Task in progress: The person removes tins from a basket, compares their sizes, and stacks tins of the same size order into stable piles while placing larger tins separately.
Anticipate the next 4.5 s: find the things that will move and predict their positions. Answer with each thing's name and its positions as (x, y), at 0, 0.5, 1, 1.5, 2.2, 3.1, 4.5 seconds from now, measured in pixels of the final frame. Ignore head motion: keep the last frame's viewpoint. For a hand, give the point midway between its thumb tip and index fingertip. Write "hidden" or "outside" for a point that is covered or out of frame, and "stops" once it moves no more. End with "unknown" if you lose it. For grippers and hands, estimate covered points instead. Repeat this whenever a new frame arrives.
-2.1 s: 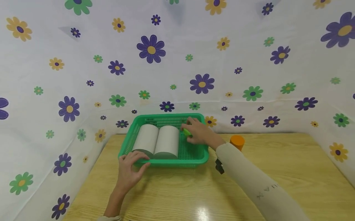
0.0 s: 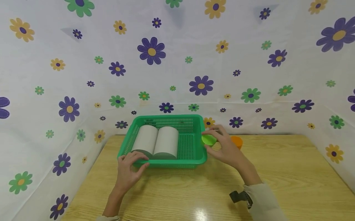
small lime-green tin: (209, 140) (218, 139) (227, 135) (233, 133) (236, 135) stops
right hand: (204, 140) (214, 138) (224, 135) (231, 133) (234, 135) (235, 137) (235, 133)

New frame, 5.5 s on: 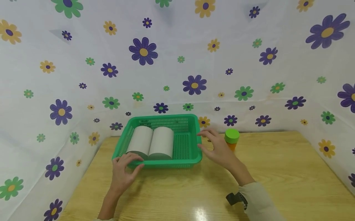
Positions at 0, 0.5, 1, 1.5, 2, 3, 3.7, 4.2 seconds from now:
large white tin: (161, 143) (161, 143) (161, 143) (161, 143) (162, 143) (162, 143) (167, 138) (172, 133)
right hand: (197, 139) (182, 140) (170, 137) (165, 135) (162, 132) (162, 133) (166, 127) (170, 124)

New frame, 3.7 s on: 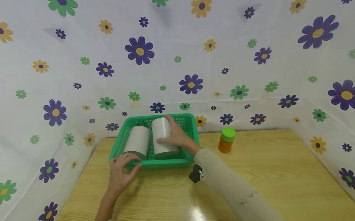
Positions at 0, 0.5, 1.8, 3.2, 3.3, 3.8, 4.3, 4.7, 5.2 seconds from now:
large white tin: (165, 138) (169, 133) (199, 129) (248, 126) (252, 125) (264, 125) (260, 132) (257, 136) (257, 138)
right hand: (163, 126) (167, 123) (202, 123) (253, 123) (257, 123) (268, 122) (262, 127) (258, 131) (258, 132)

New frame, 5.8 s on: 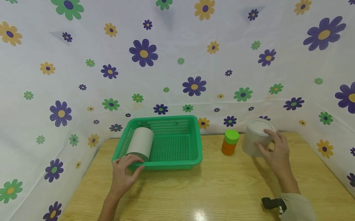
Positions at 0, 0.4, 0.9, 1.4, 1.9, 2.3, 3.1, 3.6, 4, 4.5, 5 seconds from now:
right hand: (259, 136) (259, 135) (262, 133) (262, 131) (244, 134) (230, 138) (198, 143) (179, 142) (167, 138) (155, 134) (149, 133)

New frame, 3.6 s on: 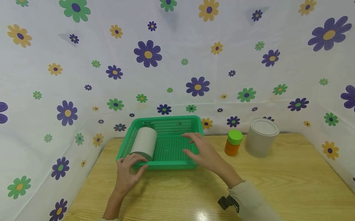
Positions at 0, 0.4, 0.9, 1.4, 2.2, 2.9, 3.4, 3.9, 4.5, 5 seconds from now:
large white tin: (144, 144) (144, 144) (144, 144) (144, 144) (143, 143) (144, 143) (150, 139) (168, 129) (177, 129) (200, 133)
right hand: (183, 142) (171, 138) (159, 134) (153, 133) (148, 133) (148, 133) (154, 128) (171, 119) (182, 119) (206, 126)

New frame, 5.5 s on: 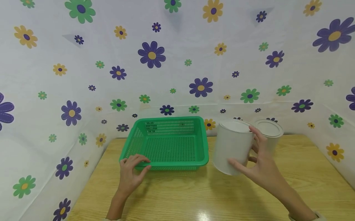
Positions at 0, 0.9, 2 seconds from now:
large white tin: (233, 147) (267, 167) (280, 165)
right hand: (239, 142) (269, 164) (286, 167)

